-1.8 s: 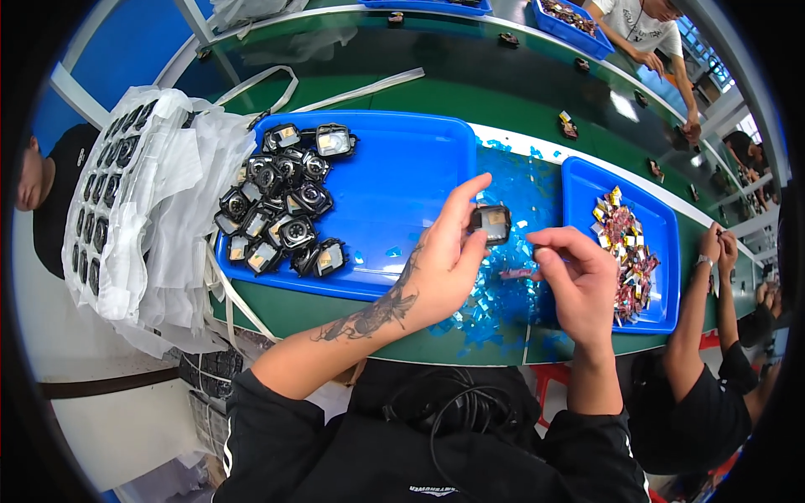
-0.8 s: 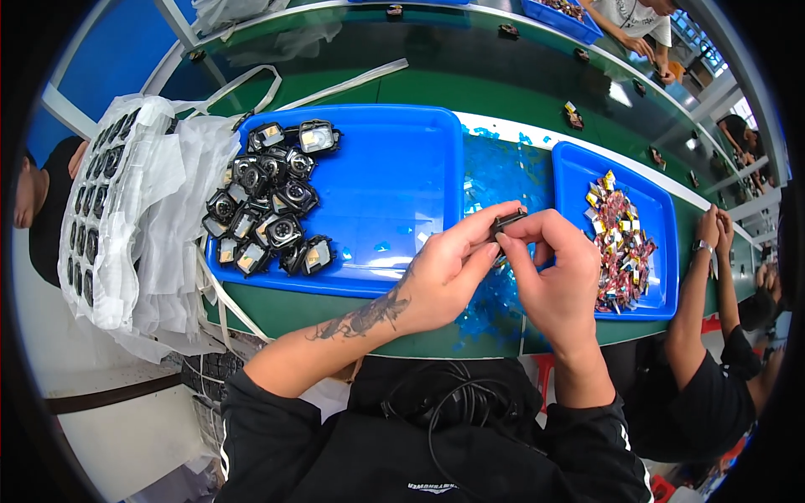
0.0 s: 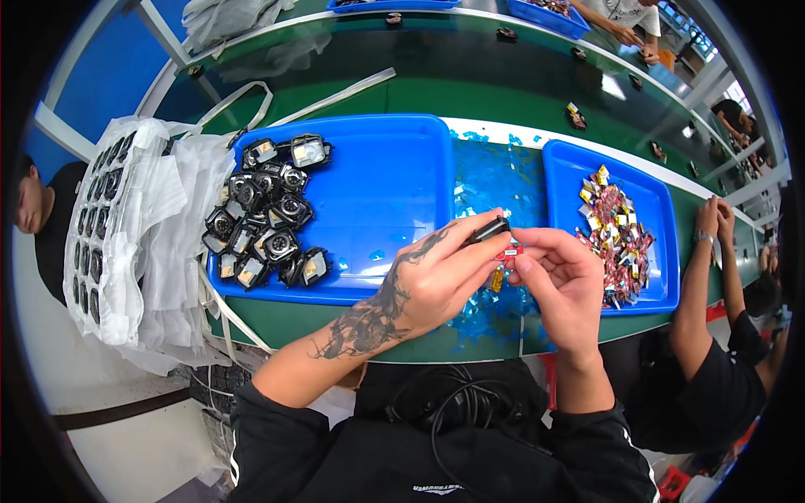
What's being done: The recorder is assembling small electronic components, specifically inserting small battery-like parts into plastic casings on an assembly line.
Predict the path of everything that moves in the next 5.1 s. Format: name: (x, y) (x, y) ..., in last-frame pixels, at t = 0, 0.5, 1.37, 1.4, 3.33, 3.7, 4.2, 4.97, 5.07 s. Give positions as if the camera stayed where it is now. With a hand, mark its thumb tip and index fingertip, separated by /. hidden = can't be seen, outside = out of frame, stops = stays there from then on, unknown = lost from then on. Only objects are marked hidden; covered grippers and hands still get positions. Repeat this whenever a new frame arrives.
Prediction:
black plastic watch casing: (488, 231) (489, 244) (506, 246) (505, 246) hidden hidden hidden hidden hidden
red circuit board with battery: (507, 258) (501, 275) (491, 257) (491, 258) (538, 356) hidden hidden hidden hidden
left hand: (491, 261)/(504, 235) (488, 273)/(497, 256) (498, 273)/(508, 224) (499, 274)/(507, 224) (520, 378)/(517, 363) (490, 380)/(484, 381) (486, 360)/(491, 361) (498, 281)/(506, 266) (493, 286)/(481, 252)
right hand: (520, 260)/(519, 236) (522, 260)/(519, 260) (510, 263)/(525, 258) (510, 262)/(525, 257) (538, 392)/(528, 384) (525, 397)/(523, 386) (532, 356)/(539, 341) unknown

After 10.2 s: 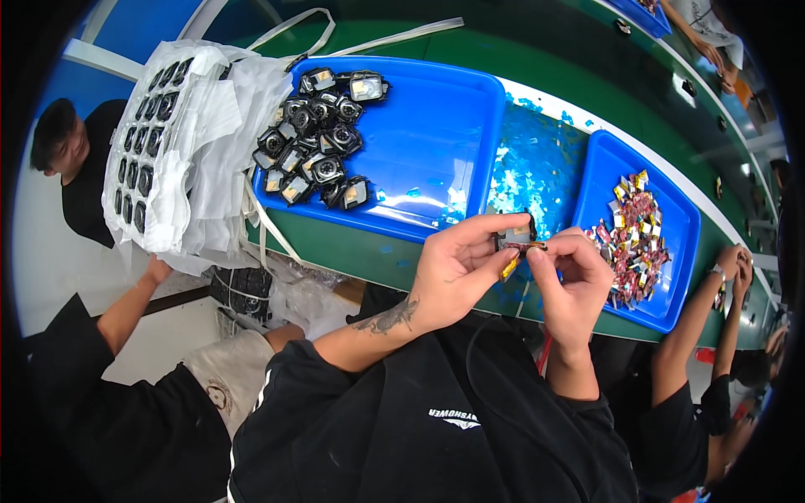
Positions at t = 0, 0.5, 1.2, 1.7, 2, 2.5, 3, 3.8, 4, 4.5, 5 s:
black plastic watch casing: (516, 235) (533, 237) (580, 75) (619, 90) stops
red circuit board with battery: (518, 257) (515, 256) (569, 73) (614, 84) stops
red circuit board with battery: hidden hidden hidden hidden hidden (649, 209) (605, 229) (454, 196) (466, 206) (473, 232) (510, 243)
pile of black watch casings: (314, 141) (314, 141) (328, 144) (357, 139) (390, 147) (397, 150) (388, 137) stops
pile of red circuit boards with batteries: (633, 241) (633, 241) (633, 241) (633, 241) (633, 241) (633, 241) (633, 241) (633, 241) (633, 241) (633, 241) (613, 230)
left hand: (512, 255)/(523, 218) (509, 257)/(528, 224) (369, 115)/(356, 68) (419, 129)/(398, 88) (435, 122)/(434, 90) (485, 139)/(482, 121) (602, 247)/(606, 237) (442, 188)/(448, 176) (454, 201)/(457, 190) (461, 226)/(463, 220) (503, 242)/(506, 235)
right hand: (530, 253)/(537, 251) (524, 249)/(542, 235) (571, 88)/(584, 75) (651, 171)/(652, 169) (657, 202)/(663, 198) (649, 217)/(656, 209) (611, 238)/(618, 231) (566, 263)/(569, 240) (539, 283)/(541, 258) (633, 266)/(645, 262) (621, 226)/(642, 201)

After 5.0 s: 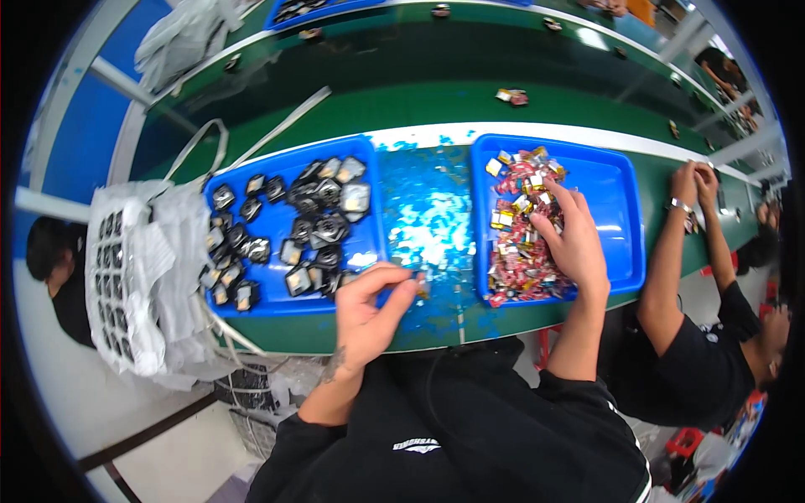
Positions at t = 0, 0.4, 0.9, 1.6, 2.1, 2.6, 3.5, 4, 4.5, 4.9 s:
black plastic watch casing: (356, 197) (356, 197) (356, 197) (353, 201) (427, 251) (409, 250) (418, 259) (410, 249) (405, 268) (417, 284)
red circuit board with battery: (419, 284) (436, 289) (420, 276) (453, 274) (427, 294) (432, 269) (425, 292) (429, 277) (434, 292) (421, 310)
left hand: (412, 286)/(413, 278) (431, 294)/(434, 287) (413, 278)/(419, 273) (346, 203)/(335, 192) (424, 270)/(422, 228) (405, 262)/(408, 224) (410, 281)/(414, 243) (394, 270)/(403, 238) (412, 291)/(413, 268) (419, 312)/(422, 297)
right hand: (538, 218)/(552, 183) (446, 283)/(443, 272) (447, 266)/(443, 260) (457, 280)/(458, 269) (438, 266)/(434, 254) (437, 266)/(426, 250) (423, 273)/(426, 267) (438, 288)/(441, 263) (446, 282)/(442, 270) (447, 295)/(443, 290)

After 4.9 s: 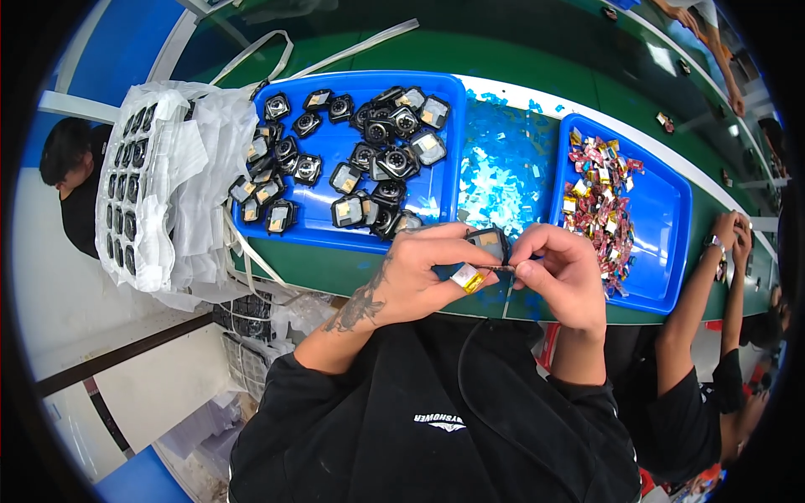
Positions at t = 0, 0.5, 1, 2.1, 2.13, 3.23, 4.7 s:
black plastic watch casing: (487, 245) (476, 239) (482, 238) (466, 232) (466, 225) (592, 83) (592, 83)
red circuit board with battery: (482, 274) (491, 252) (483, 250) (451, 242) (450, 233) (585, 76) (585, 76)
black plastic watch casing: hidden hidden hidden hidden hidden (468, 176) (496, 198)
red circuit board with battery: hidden hidden hidden hidden hidden (583, 157) (519, 214)
left hand: (478, 276)/(487, 260) (484, 259)/(480, 251) (480, 260)/(492, 217) (482, 247)/(483, 194) (479, 243)/(477, 188) (459, 180)/(475, 168) (508, 223)/(510, 212)
right hand: (517, 265)/(513, 258) (519, 243)/(512, 244) (498, 252)/(522, 228) (502, 235)/(517, 191) (506, 229)/(519, 184) (590, 160)/(594, 147) (536, 215)/(534, 197)

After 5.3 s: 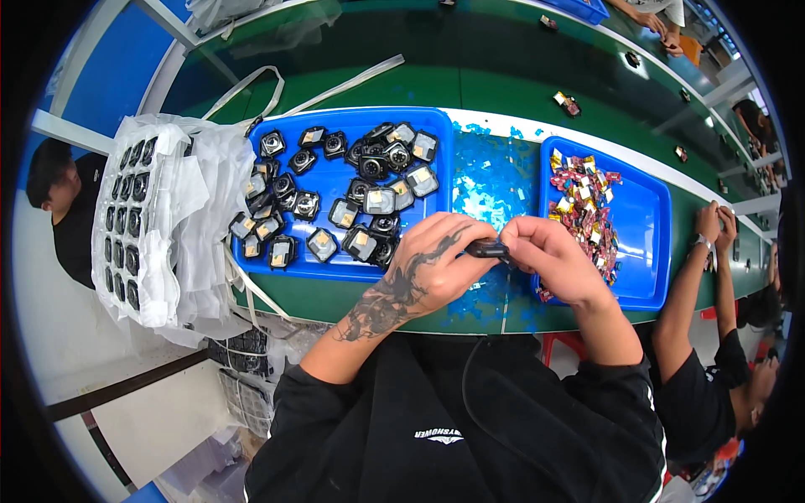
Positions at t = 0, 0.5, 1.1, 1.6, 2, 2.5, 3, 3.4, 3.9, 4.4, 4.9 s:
black plastic watch casing: (487, 249) (471, 226) (488, 228) (489, 226) (490, 234) (496, 250) (489, 237) (491, 223) (480, 250) (487, 251) (487, 252)
red circuit board with battery: (506, 255) (489, 243) (489, 254) (487, 254) (486, 268) (497, 286) (495, 269) (501, 256) (497, 269) (501, 264) (492, 269)
left hand: (491, 259)/(489, 248) (487, 253)/(487, 240) (481, 244)/(491, 208) (481, 245)/(491, 209) (480, 254)/(493, 219) (478, 255)/(494, 223) (477, 243)/(488, 221) (474, 243)/(484, 210) (480, 270)/(486, 258) (485, 271)/(495, 240) (483, 269)/(494, 233)
right hand: (504, 244)/(503, 255) (502, 240)/(499, 231) (500, 239)/(503, 230) (492, 242)/(496, 236) (491, 248)/(499, 247) (499, 248)/(513, 222) (538, 212)/(540, 202) (517, 256)/(518, 243) (510, 251)/(512, 255) (507, 257)/(517, 243) (497, 257)/(509, 244)

